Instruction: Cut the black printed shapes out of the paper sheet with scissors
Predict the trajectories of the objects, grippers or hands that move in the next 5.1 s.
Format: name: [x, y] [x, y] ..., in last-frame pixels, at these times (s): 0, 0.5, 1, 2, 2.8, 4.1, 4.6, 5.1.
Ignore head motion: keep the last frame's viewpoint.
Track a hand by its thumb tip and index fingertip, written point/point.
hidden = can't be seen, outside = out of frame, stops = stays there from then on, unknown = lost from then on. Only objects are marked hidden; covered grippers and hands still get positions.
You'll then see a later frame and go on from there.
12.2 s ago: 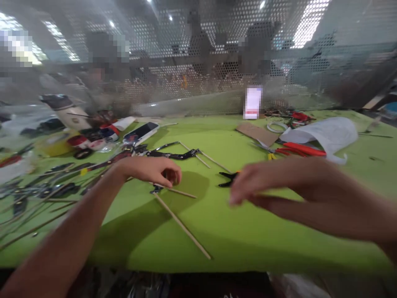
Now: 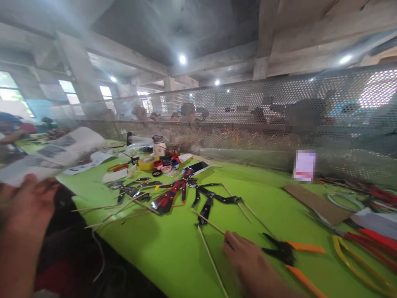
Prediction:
paper sheet with solid black shapes: hidden hidden hidden hidden hidden [256, 180] [285, 232] [278, 234]
paper sheet with patterned line drawings: hidden [168, 172] [262, 257] [319, 192] [274, 191] hidden [302, 205] [295, 200]
right hand: [243, 265]/[223, 256] [259, 185]/[242, 179] [299, 222]/[275, 181] [362, 172]/[358, 167] [354, 185]/[352, 183] unknown

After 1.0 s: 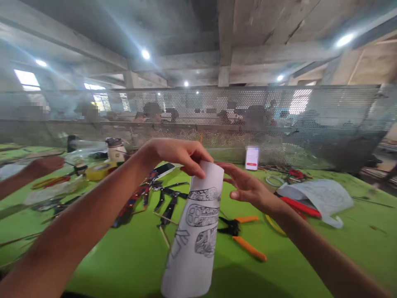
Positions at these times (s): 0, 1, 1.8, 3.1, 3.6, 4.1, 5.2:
paper sheet with solid black shapes: hidden hidden hidden [211, 173] [228, 209] [225, 213] [181, 162]
paper sheet with patterned line drawings: [195, 228] [247, 174] [223, 179] hidden [243, 186] [240, 184] [263, 176]
left hand: [205, 182]/[208, 183] [214, 182]/[217, 188] [201, 176]/[206, 176] [190, 169]/[187, 168] [209, 191]/[210, 186] [199, 200]/[198, 195] [163, 154]/[165, 152]
right hand: [226, 197]/[215, 170] [266, 156]/[266, 154] [268, 166]/[268, 165] unknown

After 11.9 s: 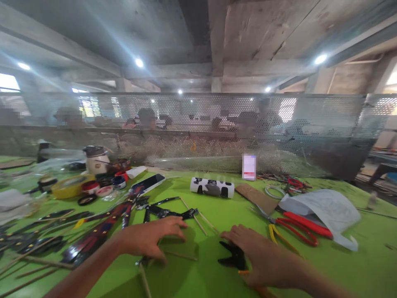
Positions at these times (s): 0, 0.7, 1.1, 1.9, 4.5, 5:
orange-handled wire stripper: [238, 258] [246, 218] [246, 220] [244, 219] [248, 221] [248, 221]
black jointed puppet with rods: [163, 213] [157, 222] [155, 222] [157, 222] [152, 220] [150, 218]
left hand: [163, 269]/[185, 239] [162, 249]/[168, 241] [158, 253]/[161, 246] [167, 234]/[167, 234] [115, 270]/[128, 251] [135, 267]/[140, 239]
right hand: [246, 280]/[221, 239] [247, 225]/[238, 212] [246, 226]/[238, 216] [247, 225]/[238, 216] unknown

